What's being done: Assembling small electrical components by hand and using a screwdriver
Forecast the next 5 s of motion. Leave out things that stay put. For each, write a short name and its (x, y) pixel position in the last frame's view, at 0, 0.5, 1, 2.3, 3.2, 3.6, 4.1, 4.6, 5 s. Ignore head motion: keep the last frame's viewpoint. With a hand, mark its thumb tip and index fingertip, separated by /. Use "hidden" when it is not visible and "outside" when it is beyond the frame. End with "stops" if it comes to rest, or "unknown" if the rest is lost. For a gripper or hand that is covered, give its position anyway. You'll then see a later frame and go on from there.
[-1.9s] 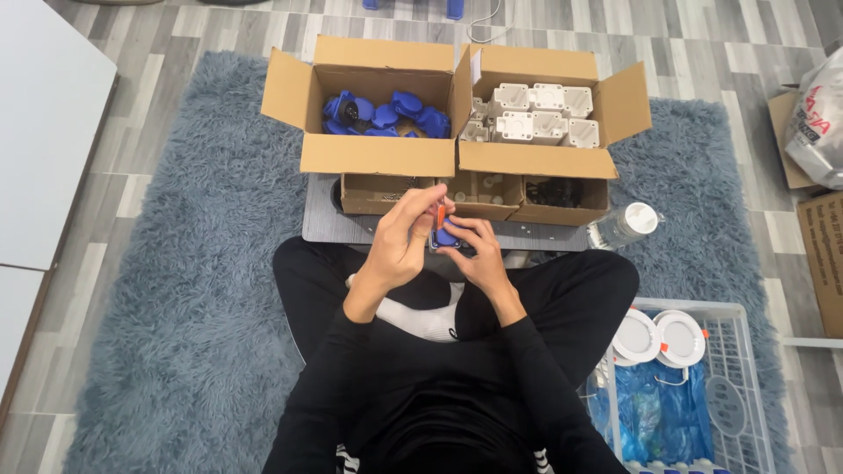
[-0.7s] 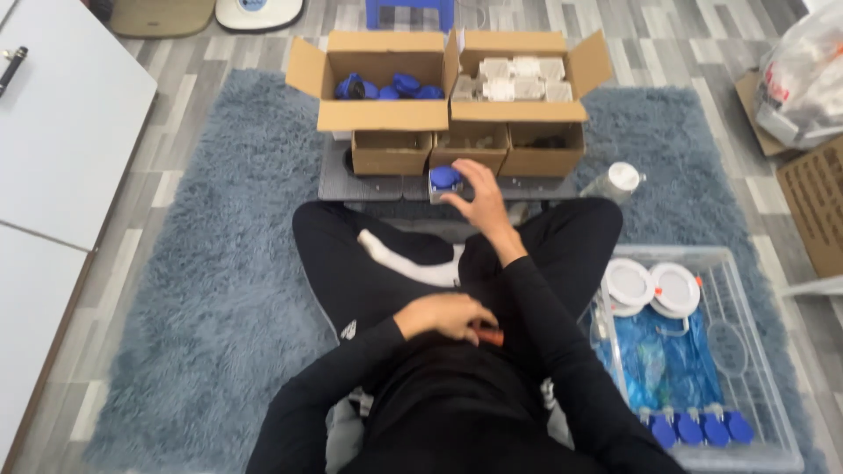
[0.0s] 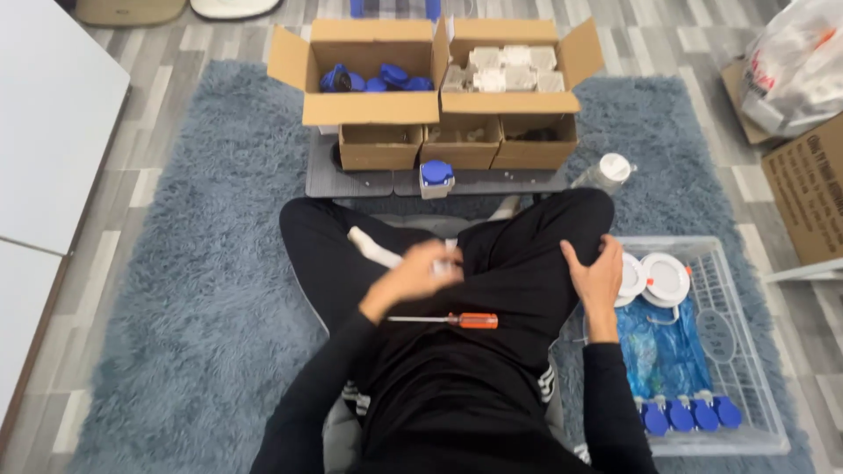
assembled white socket with blue cap: (436, 179) (437, 180) (435, 180) (433, 183) (458, 284) (444, 292) (441, 289) (441, 285) (441, 292)
left hand: (461, 277)/(462, 258) (444, 196)/(431, 159) (448, 195)/(429, 154) (444, 198)/(419, 170) (454, 313)/(445, 257) (436, 293)/(438, 261) (429, 294)/(435, 264) (437, 310)/(434, 261) (435, 300)/(439, 262)
right hand: (560, 243)/(600, 239) (587, 243)/(604, 227) (583, 250)/(585, 246) (595, 224)/(595, 217) (452, 308)/(459, 263) (444, 317)/(440, 272) (444, 312)/(444, 271) (442, 313)/(447, 259) (440, 318)/(443, 271)

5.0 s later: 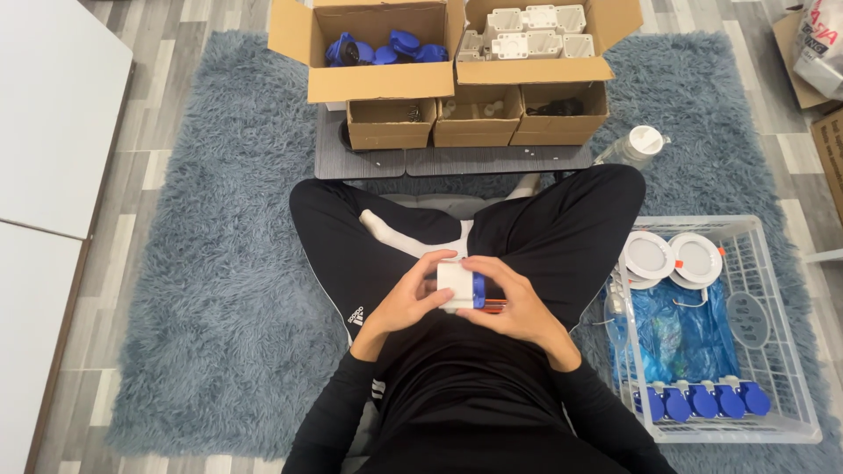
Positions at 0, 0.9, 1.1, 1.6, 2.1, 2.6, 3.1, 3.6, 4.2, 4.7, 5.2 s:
assembled white socket with blue cap: (460, 286) (453, 289) (452, 285) (458, 282) (462, 281) (463, 283) (463, 281) (462, 282) (464, 280) (468, 276) (667, 231)
left hand: (454, 294)/(458, 254) (443, 293)/(451, 265) (443, 296)/(445, 261) (451, 303)/(448, 248) (455, 304)/(457, 260) (465, 313)/(461, 264) (461, 304)/(457, 258) (461, 307)/(461, 268) (465, 310)/(456, 250) (465, 298)/(459, 252) (422, 382)/(436, 368)
right hand: (459, 313)/(462, 264) (461, 308)/(458, 272) (459, 312)/(463, 261) (462, 309)/(464, 267) (464, 301)/(462, 268) (474, 288)/(473, 251) (464, 307)/(469, 265) (472, 292)/(471, 255) (465, 302)/(471, 264) (470, 295)/(470, 257) (652, 254)/(682, 217)

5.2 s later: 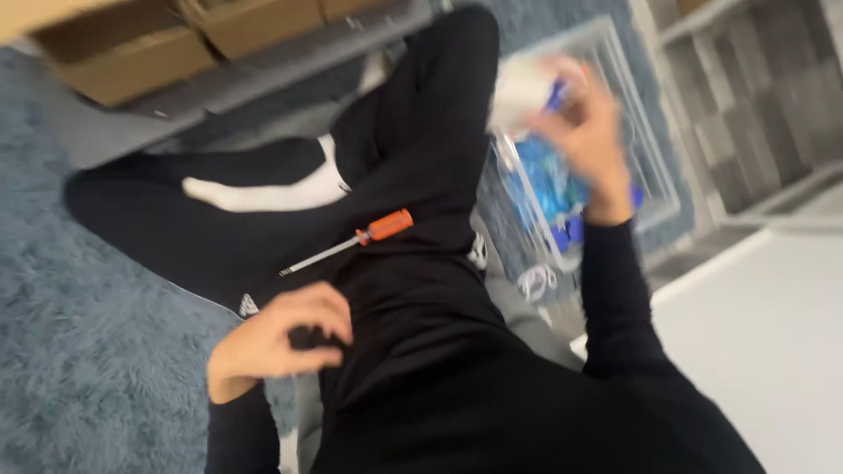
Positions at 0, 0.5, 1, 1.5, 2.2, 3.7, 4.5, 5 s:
assembled white socket with blue cap: (529, 95) (597, 161) (541, 216) (546, 235) stops
clear water jug with white lid: hidden hidden hidden hidden (479, 25) outside hidden hidden
left hand: (337, 363)/(345, 343) (343, 400)/(348, 392) (323, 369)/(328, 358) (311, 248)/(319, 233) (278, 188)/(268, 184) (281, 190)/(267, 184) (283, 186)/(269, 181) (281, 182)/(269, 177)
right hand: (523, 123)/(541, 69) (596, 168)/(606, 144) (537, 222)/(537, 203) (544, 183)/(551, 173) (468, 37)/outside unknown

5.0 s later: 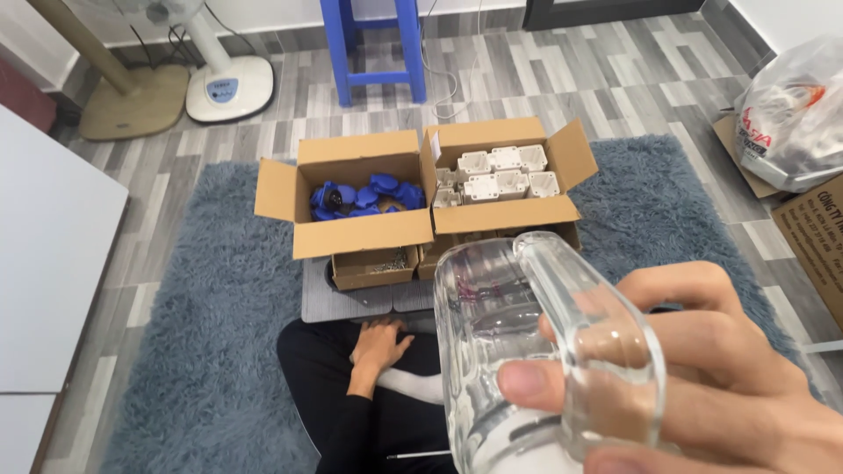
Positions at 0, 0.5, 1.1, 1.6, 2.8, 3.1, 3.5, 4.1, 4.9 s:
orange-handled screwdriver: (421, 454) (421, 454) (421, 454) (421, 454) (468, 452) (469, 440) (463, 413) (466, 454) (468, 467)
clear water jug with white lid: (540, 362) (565, 299) (648, 342) (715, 227) (616, 276) (619, 261) stops
left hand: (409, 338)/(400, 330) (409, 332)/(400, 325) (408, 339)/(398, 333) (408, 344)/(397, 338) (460, 463)/(453, 450) (459, 452)/(455, 443) (458, 428)/(451, 417) (464, 465)/(459, 450) outside/(448, 467)
right hand: (587, 451)/(536, 398) (595, 383)/(560, 343) (604, 421)/(637, 294) (691, 226)/(767, 179) (605, 276)/(647, 261) (635, 309)/(663, 302) (539, 373)/(544, 364) (469, 460)/(478, 451) outside/(486, 468)

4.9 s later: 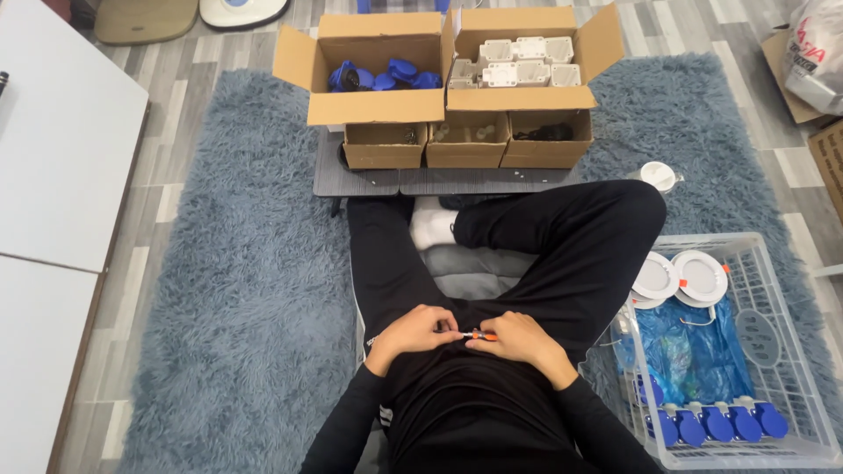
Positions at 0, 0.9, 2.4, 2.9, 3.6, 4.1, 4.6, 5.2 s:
orange-handled screwdriver: (472, 336) (470, 330) (448, 281) (455, 272) stops
blue socket cover with black terminal core: (346, 78) (346, 78) (346, 78) (346, 78) (357, 104) (364, 71) (453, 204) (459, 206)
left hand: (456, 339)/(454, 334) (436, 172)/(435, 183) (443, 215)/(441, 222) (414, 200)/(418, 186) (363, 118)/(361, 100) (371, 76)/(369, 61) (448, 193)/(463, 194) (472, 227)/(464, 194)
right hand: (471, 345)/(489, 342) (473, 347)/(488, 340) (444, 296)/(463, 288) (404, 362)/(390, 362) (404, 397)/(368, 401) (347, 419)/(334, 427) (402, 327)/(398, 327) (539, 185)/(535, 175)

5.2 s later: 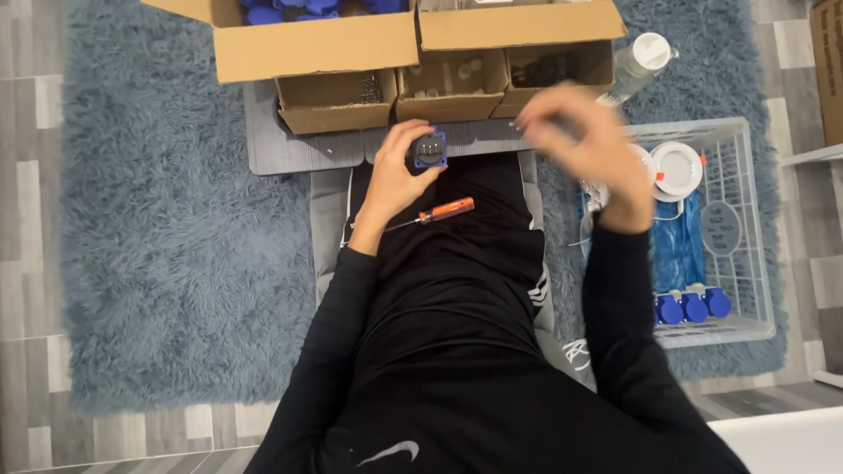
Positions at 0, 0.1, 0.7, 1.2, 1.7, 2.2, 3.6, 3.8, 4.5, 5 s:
black rubber gasket ring: hidden hidden hidden (534, 70) (524, 108) (458, 160) (438, 172) (439, 172) (438, 160) (436, 151)
left hand: (443, 170)/(433, 130) (445, 166)/(430, 128) (449, 174)/(429, 137) (445, 175)/(428, 137) (445, 169)/(427, 132) (448, 179)/(444, 149) (424, 182)/(427, 178) (427, 183)/(429, 181) (425, 169)/(426, 168) (425, 161)/(429, 160)
right hand: (527, 135)/(523, 121) (548, 84)/(551, 71) (529, 72)/(553, 60) (544, 69)/(546, 62) (538, 119)/(547, 111) (482, 146)/(487, 126) (452, 172)/(450, 168) (453, 172)/(451, 168) (450, 164)/(451, 162) (448, 153)/(449, 153)

